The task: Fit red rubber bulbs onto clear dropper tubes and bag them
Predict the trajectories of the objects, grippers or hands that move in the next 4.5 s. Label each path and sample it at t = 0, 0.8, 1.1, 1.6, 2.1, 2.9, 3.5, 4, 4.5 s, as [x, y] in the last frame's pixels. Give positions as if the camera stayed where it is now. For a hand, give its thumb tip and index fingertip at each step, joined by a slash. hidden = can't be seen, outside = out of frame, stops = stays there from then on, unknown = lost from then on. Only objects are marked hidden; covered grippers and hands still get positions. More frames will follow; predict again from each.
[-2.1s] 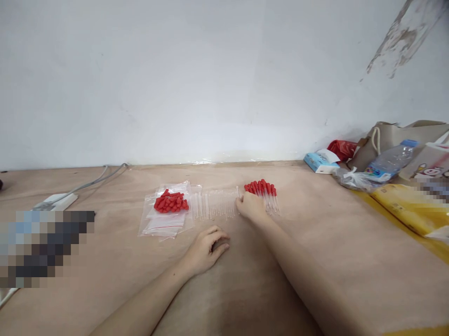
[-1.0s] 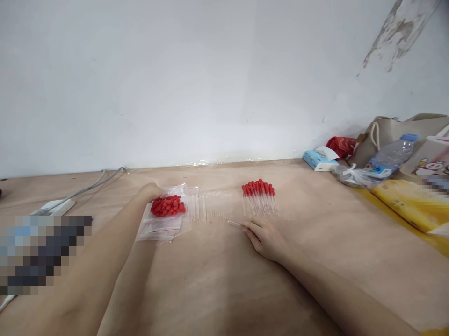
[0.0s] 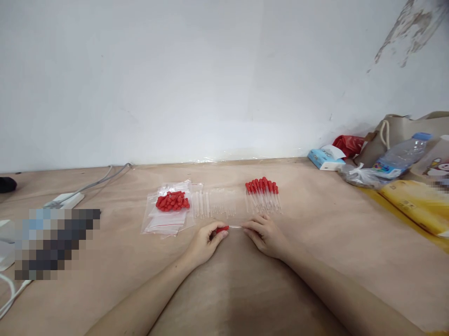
clear dropper tube: [236, 227] [238, 237] [237, 241] [236, 236] [253, 197] [244, 200] [237, 203] stops
red rubber bulb: [222, 229] [224, 240] [225, 243] [224, 236] [247, 186] [236, 189] stops
left hand: [227, 232]/[230, 231] [231, 241]/[233, 244] [232, 245]/[233, 247] [230, 239]/[231, 234] [227, 238]/[230, 235] [228, 238]/[231, 236] [228, 238]/[231, 236] [176, 185]/[175, 187] [180, 193]/[174, 192]
right hand: [248, 230]/[241, 229] [250, 234]/[241, 234] [246, 238]/[243, 242] [245, 237]/[245, 242] [255, 193]/[260, 201] [242, 198]/[246, 202] [261, 218]/[257, 212] [259, 219]/[254, 219] [259, 220]/[254, 219]

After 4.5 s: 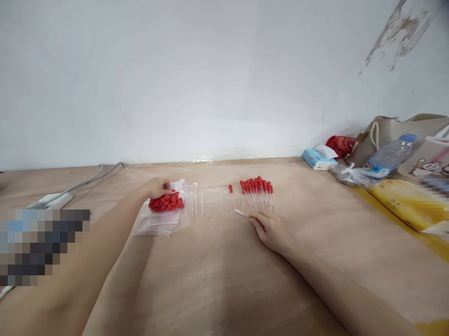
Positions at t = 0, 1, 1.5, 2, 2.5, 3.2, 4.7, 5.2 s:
clear dropper tube: [242, 214] [235, 225] [235, 235] [235, 240] [249, 201] hidden hidden hidden
red rubber bulb: hidden [220, 227] [223, 237] [223, 241] [241, 194] [241, 185] hidden hidden
clear dropper tube: hidden hidden hidden hidden hidden hidden [247, 201] [256, 213]
left hand: [174, 193]/[168, 192] [224, 230]/[226, 229] [227, 238]/[231, 240] [230, 241]/[232, 243] [226, 237]/[229, 232] [226, 237]/[230, 234] [181, 190]/[180, 193] [174, 196]/[172, 195]
right hand: [254, 219]/[249, 219] [247, 230]/[238, 226] [246, 233]/[238, 233] [243, 237]/[238, 239] [249, 206]/[250, 213] [238, 197]/[238, 196] [250, 207]/[248, 206] [261, 220]/[255, 213]

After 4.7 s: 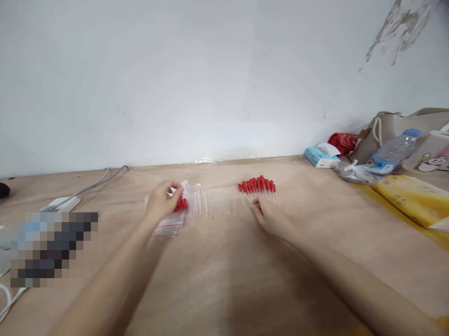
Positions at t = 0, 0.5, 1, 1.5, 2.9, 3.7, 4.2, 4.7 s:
clear dropper tube: [250, 200] [259, 212] [253, 213] [235, 224] [236, 238] [247, 194] hidden hidden
red rubber bulb: hidden hidden [209, 210] [222, 224] [225, 240] [240, 187] [240, 186] hidden
left hand: [185, 191]/[184, 193] [178, 197]/[176, 196] [202, 201]/[203, 195] [226, 229]/[226, 227] [232, 240]/[234, 243] [226, 234]/[230, 230] [226, 233]/[230, 233] [184, 195]/[183, 198]
right hand: [254, 206]/[251, 205] [264, 219]/[258, 212] [261, 217]/[256, 213] [242, 229]/[238, 227] [240, 236]/[238, 241] [247, 193]/[250, 201] [238, 198]/[242, 202] [247, 206]/[247, 207]

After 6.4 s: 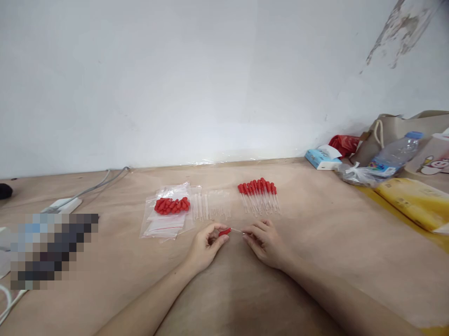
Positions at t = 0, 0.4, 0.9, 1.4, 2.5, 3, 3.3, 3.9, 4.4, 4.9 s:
clear dropper tube: [239, 231] [236, 240] [237, 245] [252, 217] hidden hidden hidden hidden hidden hidden
red rubber bulb: [224, 231] [225, 240] [225, 248] [243, 208] hidden hidden hidden hidden hidden hidden
clear dropper tube: hidden hidden hidden hidden [227, 200] [251, 220] [252, 218] [252, 218] [244, 227] [239, 235]
left hand: [228, 236]/[228, 231] [230, 242]/[233, 243] [232, 250]/[233, 252] [227, 243]/[230, 229] [229, 245]/[233, 242] [190, 203]/[190, 202] [189, 203]/[189, 207] [191, 197]/[191, 200] [229, 235]/[222, 234] [230, 239]/[232, 236]
right hand: [248, 236]/[242, 235] [248, 238]/[238, 238] [246, 244]/[240, 246] [256, 220]/[256, 226] [228, 200]/[232, 204] [258, 227]/[256, 228] [259, 226]/[256, 226] [259, 226]/[258, 226] [255, 230]/[252, 231] [250, 238]/[245, 239]

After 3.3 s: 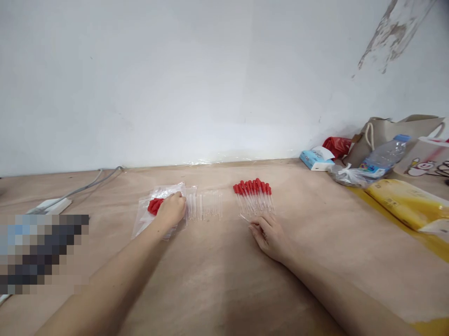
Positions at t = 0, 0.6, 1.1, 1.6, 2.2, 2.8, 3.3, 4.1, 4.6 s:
clear dropper tube: [246, 219] [247, 219] [239, 228] [233, 236] [234, 245] [249, 209] hidden hidden hidden
red rubber bulb: hidden hidden [220, 232] [220, 237] [220, 248] [242, 200] hidden hidden hidden
clear dropper tube: hidden hidden hidden hidden hidden hidden hidden [232, 205] [247, 220]
left hand: [183, 203]/[184, 208] [186, 198]/[186, 200] [223, 236]/[217, 235] [224, 240]/[226, 237] [228, 248]/[230, 250] [222, 243]/[226, 233] [222, 244]/[227, 237] [200, 218]/[198, 220] [176, 208]/[183, 211]
right hand: [254, 227]/[251, 227] [254, 227]/[252, 227] [249, 231]/[246, 232] [244, 239]/[240, 240] [243, 243]/[238, 246] [252, 211]/[254, 219] [239, 197]/[241, 199] [236, 209]/[237, 210] [255, 227]/[255, 230]

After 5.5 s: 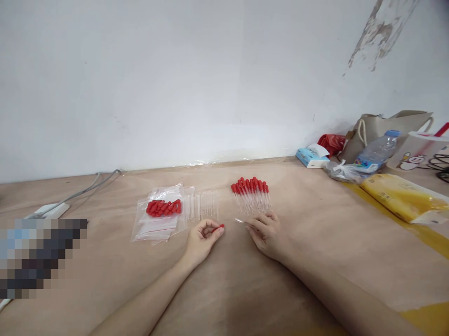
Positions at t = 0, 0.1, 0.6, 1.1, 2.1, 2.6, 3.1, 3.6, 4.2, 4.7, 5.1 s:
clear dropper tube: [241, 221] [238, 224] [232, 232] [234, 239] [253, 194] hidden hidden hidden hidden hidden hidden
red rubber bulb: [220, 227] [219, 229] [220, 232] [221, 242] [248, 186] hidden hidden hidden hidden hidden hidden
clear dropper tube: hidden hidden hidden hidden hidden hidden hidden [242, 212] [240, 218] [234, 225] [231, 230]
red rubber bulb: hidden hidden hidden hidden hidden hidden hidden [176, 196] [206, 210] [219, 227] [219, 229]
left hand: [222, 231]/[218, 229] [224, 232]/[218, 230] [224, 235]/[227, 232] [228, 241]/[231, 244] [221, 238]/[225, 234] [221, 238]/[225, 236] [208, 223]/[211, 223] [178, 202]/[179, 201] [201, 207]/[200, 207] [222, 231]/[225, 226] [223, 232]/[226, 230]
right hand: [251, 226]/[244, 223] [249, 229]/[242, 225] [243, 235]/[236, 232] [243, 238]/[236, 239] [252, 192]/[253, 197] [223, 202]/[228, 206] [230, 206]/[231, 208] [250, 220]/[240, 204] [250, 224]/[242, 220] [243, 230]/[236, 227] [242, 234]/[233, 229]

